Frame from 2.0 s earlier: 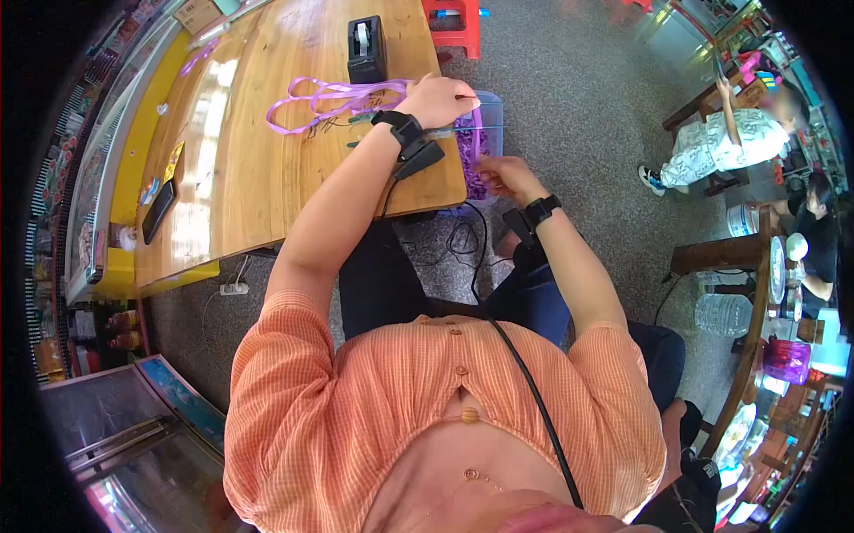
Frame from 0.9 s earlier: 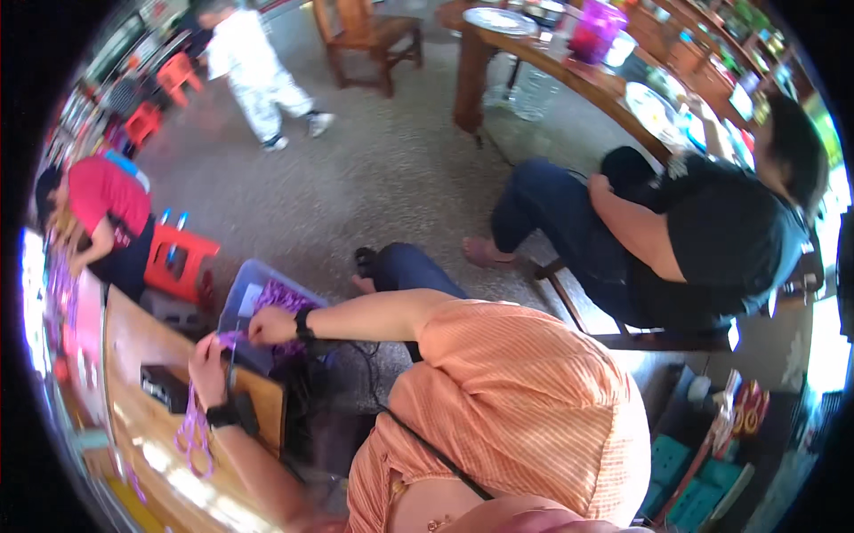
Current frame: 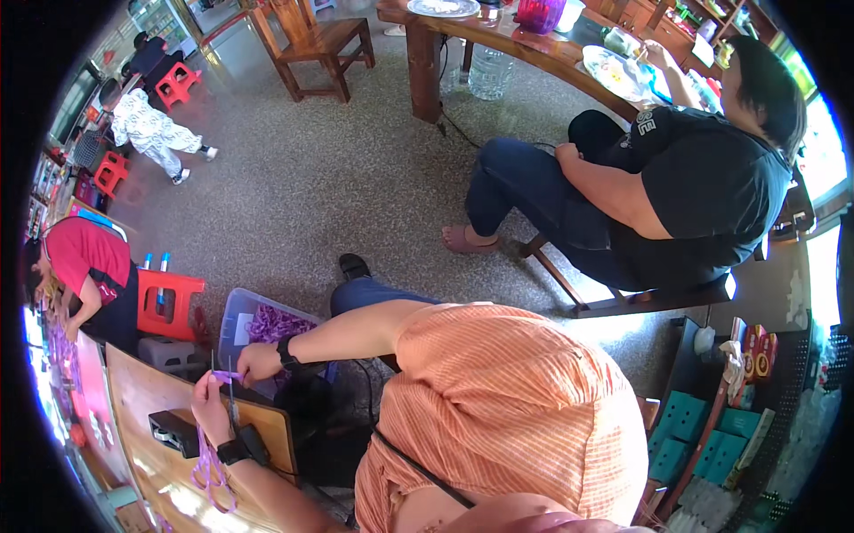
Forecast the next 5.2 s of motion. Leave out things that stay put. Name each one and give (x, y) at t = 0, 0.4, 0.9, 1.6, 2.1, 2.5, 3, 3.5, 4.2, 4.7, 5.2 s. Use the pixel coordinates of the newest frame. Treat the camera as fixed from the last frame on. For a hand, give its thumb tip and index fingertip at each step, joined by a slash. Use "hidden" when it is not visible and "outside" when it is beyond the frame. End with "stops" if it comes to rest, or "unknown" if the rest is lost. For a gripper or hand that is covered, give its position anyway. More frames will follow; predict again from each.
purple ribbon loop: (227, 376) (247, 366) (255, 365) (252, 378) (248, 374) (251, 376) (242, 384) (210, 372) (224, 362) (229, 362) (229, 368)
left hand: (210, 378)/(212, 373) (209, 377)/(211, 372) (214, 368)/(214, 364) (214, 374)/(214, 369) (214, 375)/(214, 371) (214, 378)/(211, 370) (214, 381)/(212, 374) (193, 388)/(192, 380) (208, 371)/(207, 367) (213, 369)/(215, 366) (214, 370)/(214, 368)
right hand: (250, 392)/(242, 383) (281, 359)/(280, 362) (294, 368)/(295, 371) (291, 385)/(283, 384) (293, 380)/(286, 373) (300, 385)/(308, 385) (278, 402)/(273, 403) (187, 375)/(180, 372) (202, 360)/(200, 358) (238, 361)/(230, 362) (244, 378)/(249, 377)

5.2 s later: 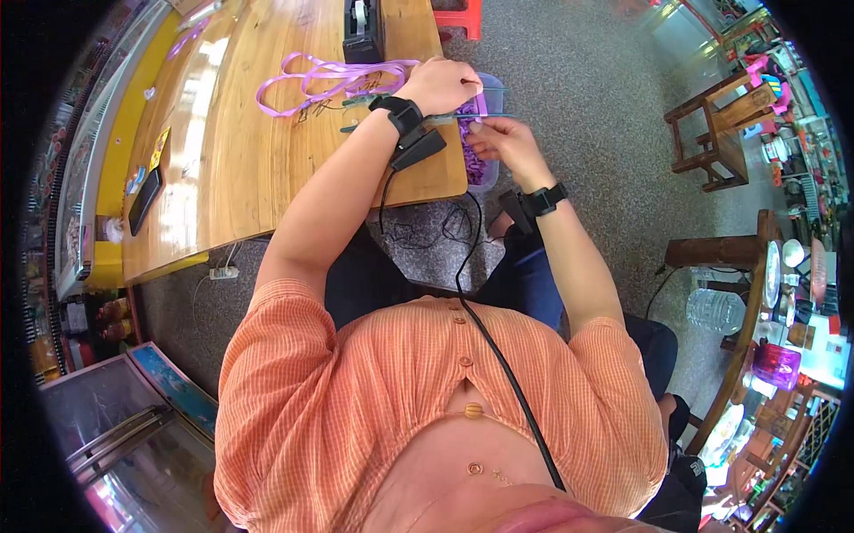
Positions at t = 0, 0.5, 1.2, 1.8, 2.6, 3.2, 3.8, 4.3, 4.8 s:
purple ribbon loop: (480, 107) (478, 103) (481, 103) (489, 110) (495, 117) (500, 122) (482, 104) (484, 110) (485, 111)
small piece of clear tape: hidden hidden hidden hidden (367, 27) (384, 49) (483, 94) (481, 101) hidden
left hand: (477, 87)/(473, 85) (476, 83)/(473, 81) (486, 110)/(482, 127) (491, 123)/(494, 138) (501, 126)/(501, 144) (501, 124)/(498, 142) (488, 131)/(485, 138) stops
right hand: (474, 127)/(469, 131) (481, 124)/(474, 127) (485, 122)/(478, 125) (395, 30)/(403, 34) (370, 30)/(380, 36) (386, 47)/(392, 56) (491, 95)/(494, 93) (488, 98)/(492, 90) (488, 101)/(499, 85)

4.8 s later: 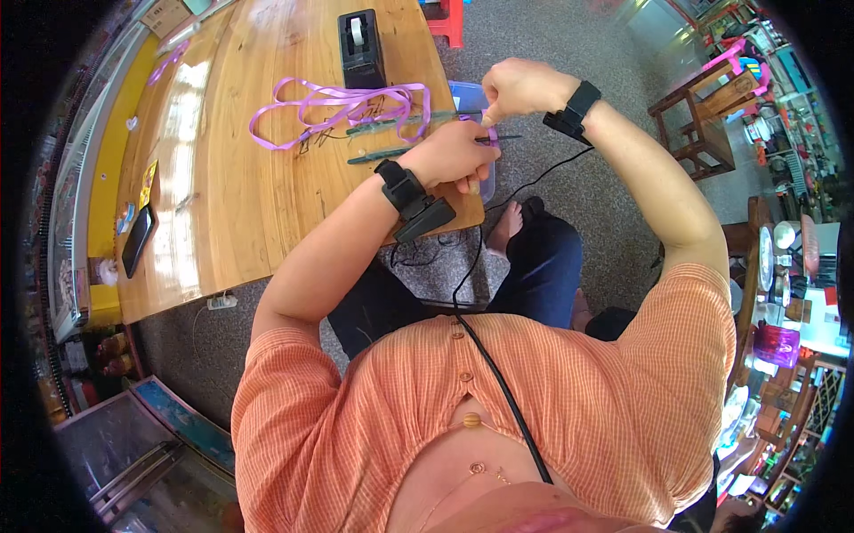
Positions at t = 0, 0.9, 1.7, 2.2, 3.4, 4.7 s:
left hand: (497, 154)/(492, 162) (495, 153)/(490, 163) (495, 153)/(493, 158) (495, 153)/(493, 158) (474, 117)/(467, 128) (481, 106)/(474, 117)
right hand: (494, 122)/(503, 104) (504, 107)/(493, 107) (483, 135)/(466, 134) (478, 133)/(457, 131) (488, 127)/(483, 134) (489, 114)/(476, 122)

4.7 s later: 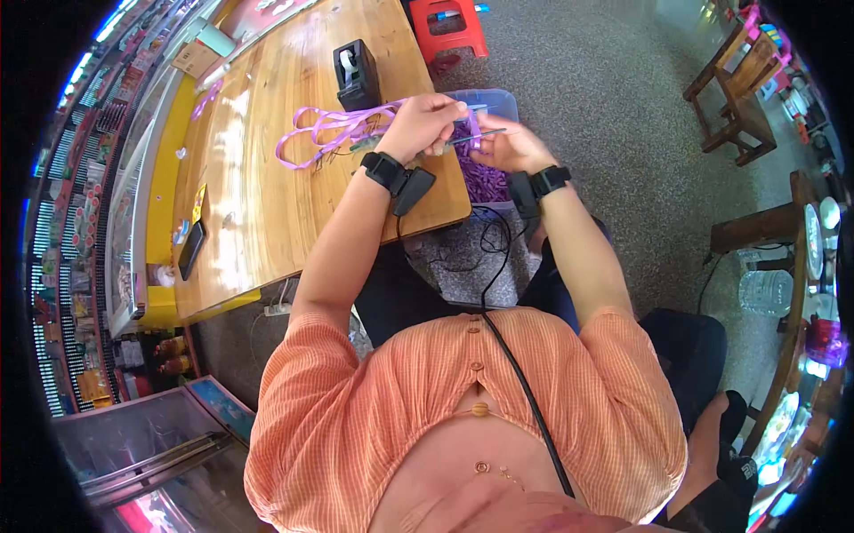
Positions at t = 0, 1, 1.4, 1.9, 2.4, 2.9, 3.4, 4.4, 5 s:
purple ribbon loop: hidden hidden hidden hidden (444, 120) (486, 145) (431, 154) (485, 159) (580, 194)
bunch of purple ribbon loops: (334, 132) (352, 129) (358, 129) (369, 136) (390, 160) (413, 146) (384, 145) (377, 138) (351, 135)
left hand: (459, 108)/(458, 120) (474, 113)/(475, 122) (318, 114)/(319, 117) (366, 104)/(369, 97) (406, 128)/(416, 104) (377, 135)/(378, 130) (355, 80)/(361, 79) (397, 185)/(388, 177) (287, 118)/(290, 113)
right hand: (476, 114)/(469, 124) (498, 119)/(496, 123) (529, 138)/(524, 133) (461, 139)/(456, 116) (466, 122)/(456, 110) (541, 158)/(530, 151) (457, 169)/(467, 119) (596, 137)/(582, 128) (614, 156)/(600, 151)

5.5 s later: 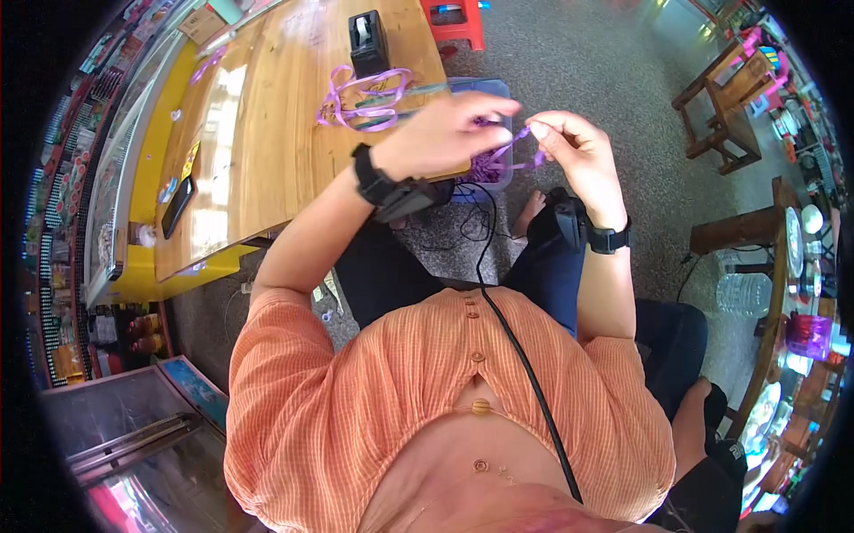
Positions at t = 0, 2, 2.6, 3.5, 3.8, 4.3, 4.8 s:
purple ribbon loop: (518, 149) (540, 135) (486, 85) (482, 129) (485, 145) (488, 142) (477, 136)
left hand: (496, 133)/(505, 111) (506, 151)/(514, 145) (461, 84)/(468, 79) (455, 92)/(470, 80) (454, 91)/(467, 79) (467, 103)/(476, 87) (475, 193)/(467, 197)
right hand: (539, 128)/(532, 122) (543, 113)/(539, 101) (493, 80)/(483, 73) (486, 178)/(484, 184) (501, 189)/(491, 192) (495, 198)/(493, 194) (502, 198)/(495, 198)

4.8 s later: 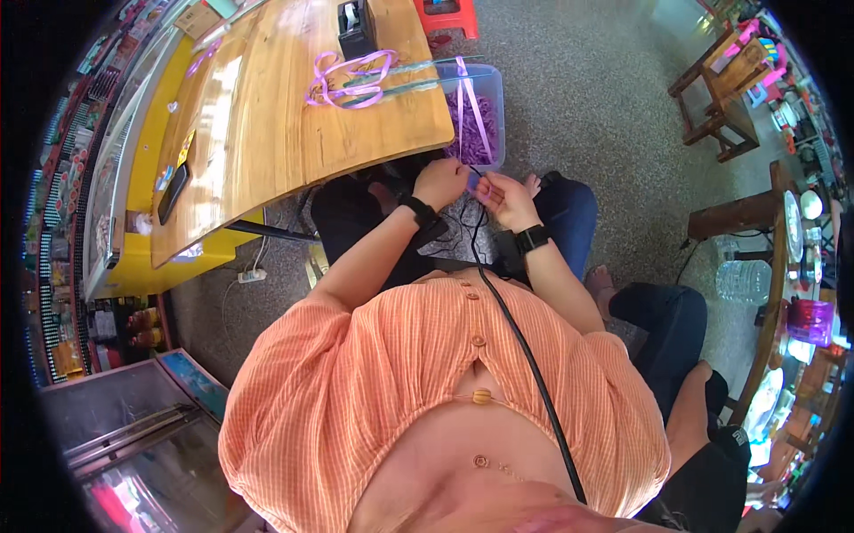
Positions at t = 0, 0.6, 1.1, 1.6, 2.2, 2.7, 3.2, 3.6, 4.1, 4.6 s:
purple ribbon loop: (468, 113) (470, 127) (470, 125) (469, 126) (469, 123) (469, 133) (468, 126) (465, 127) (467, 132) (497, 131)
left hand: (468, 169)/(460, 174) (478, 197)/(472, 198) (472, 196)/(472, 192) (478, 195)/(477, 190) (473, 192)/(472, 188) (468, 194)/(468, 191) (480, 199)/(479, 197) (477, 200)/(470, 200) (478, 202)/(474, 206) (474, 191)/(476, 168)
right hand: (495, 175)/(488, 175) (480, 182)/(477, 185) (478, 182)/(479, 189) (480, 202)/(480, 208) (475, 199)/(473, 206) (478, 195)/(480, 198) (478, 205)/(476, 206) (486, 184)/(484, 181) (464, 120)/(461, 121) (536, 105)/(528, 114)

